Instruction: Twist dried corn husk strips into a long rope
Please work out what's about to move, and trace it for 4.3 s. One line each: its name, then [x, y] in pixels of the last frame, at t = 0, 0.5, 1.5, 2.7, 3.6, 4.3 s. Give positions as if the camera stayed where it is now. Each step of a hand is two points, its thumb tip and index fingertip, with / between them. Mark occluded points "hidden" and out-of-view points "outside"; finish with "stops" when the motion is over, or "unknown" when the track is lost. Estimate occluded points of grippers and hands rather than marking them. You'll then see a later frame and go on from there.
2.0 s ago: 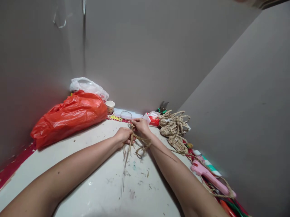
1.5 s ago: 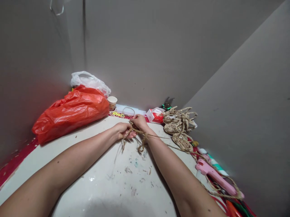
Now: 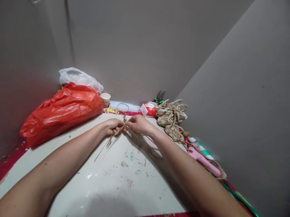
left hand: [125, 125]/[125, 127] [126, 128]/[125, 128] [129, 134]/[129, 136] [126, 127]/[124, 130] [126, 126]/[120, 126] [127, 126]/[124, 127]
right hand: [126, 125]/[130, 128] [126, 126]/[129, 130] [125, 126]/[131, 128] [126, 129]/[127, 132] [123, 132]/[123, 137] [124, 123]/[127, 130]

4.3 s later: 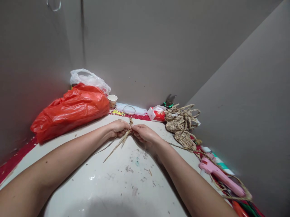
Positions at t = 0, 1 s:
left hand: [133, 129]/[130, 130] [136, 144]/[136, 144]
right hand: [130, 126]/[133, 133] [131, 132]/[138, 134]

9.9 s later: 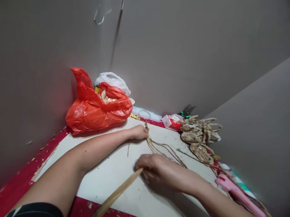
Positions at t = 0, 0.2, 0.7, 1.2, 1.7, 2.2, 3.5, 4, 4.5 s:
twisted corn husk rope: [150, 139] [149, 137] [149, 139] [147, 127] [151, 128] [153, 127] [151, 127] [152, 128] [152, 129]
wide corn husk strip: [119, 192] [108, 181] [109, 183] [163, 175] [148, 174] [142, 171] [138, 176] [135, 178] [142, 179]
left hand: [147, 137]/[147, 139] [147, 137]/[146, 140] [147, 137]/[147, 139] [150, 136]/[148, 139] [152, 132]/[151, 136] [153, 132]/[152, 136] [152, 129]/[151, 133] stops
right hand: [147, 169]/[136, 171] [138, 153]/[124, 145] [126, 156]/[130, 159] [151, 139]/[153, 138] [151, 138]/[155, 142] [151, 137]/[152, 141] [145, 144]/[150, 143] [149, 139]/[151, 143] [150, 138]/[150, 141]

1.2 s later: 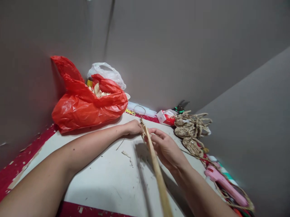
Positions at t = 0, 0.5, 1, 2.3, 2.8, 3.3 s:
twisted corn husk rope: [142, 123] [146, 124] [148, 124] [146, 123] [147, 124] [147, 126]
wide corn husk strip: [158, 172] [142, 170] [137, 167] [133, 173] [129, 174] [136, 176]
left hand: [145, 133]/[143, 135] [147, 128]/[146, 132] [148, 128]/[147, 132] [147, 125]/[146, 129] stops
right hand: [146, 136]/[148, 135] [146, 135]/[150, 139] [146, 134]/[147, 138] [140, 141]/[144, 140] [144, 136]/[146, 140] [145, 135]/[145, 138]

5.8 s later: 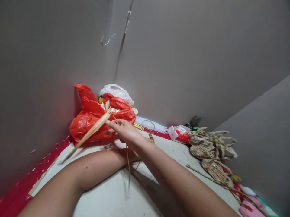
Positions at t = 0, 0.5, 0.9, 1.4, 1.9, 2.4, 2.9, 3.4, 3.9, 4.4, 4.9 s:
twisted corn husk rope: hidden [158, 147] [155, 141] [157, 145] [157, 143] [158, 144] [158, 144] [156, 140] [157, 143] [156, 141] [157, 143]
wide corn husk strip: [88, 135] [59, 160] stops
thin corn husk strip: [128, 160] [178, 141] [169, 166] [172, 177] [174, 175] [173, 178] [173, 180] [173, 185] [140, 156] [128, 167] [131, 175]
right hand: [112, 116]/[116, 124] [170, 141]/[173, 150] [160, 147]/[165, 153] [172, 141]/[169, 147] [163, 148]/[162, 150] [163, 150]/[163, 149] [163, 151]/[163, 156] [157, 149]/[157, 155] [163, 143]/[162, 150] [158, 141]/[159, 147] [158, 147]/[159, 151]

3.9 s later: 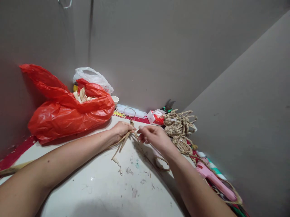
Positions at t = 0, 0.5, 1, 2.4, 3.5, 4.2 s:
twisted corn husk rope: [134, 129] [133, 127] [134, 129] [132, 123] [134, 129] [134, 130]
thin corn husk strip: [119, 143] [107, 157] [110, 163] hidden [109, 154] [110, 159]
left hand: [135, 130]/[135, 130] [135, 131]/[133, 130] [133, 130]/[134, 131] [146, 134]/[147, 127] [137, 131]/[136, 136] [136, 134]/[134, 137]
right hand: [138, 128]/[137, 135] [134, 127]/[136, 132] [135, 133]/[136, 136] [137, 135]/[141, 137] [136, 133]/[137, 138] [138, 136]/[139, 140]

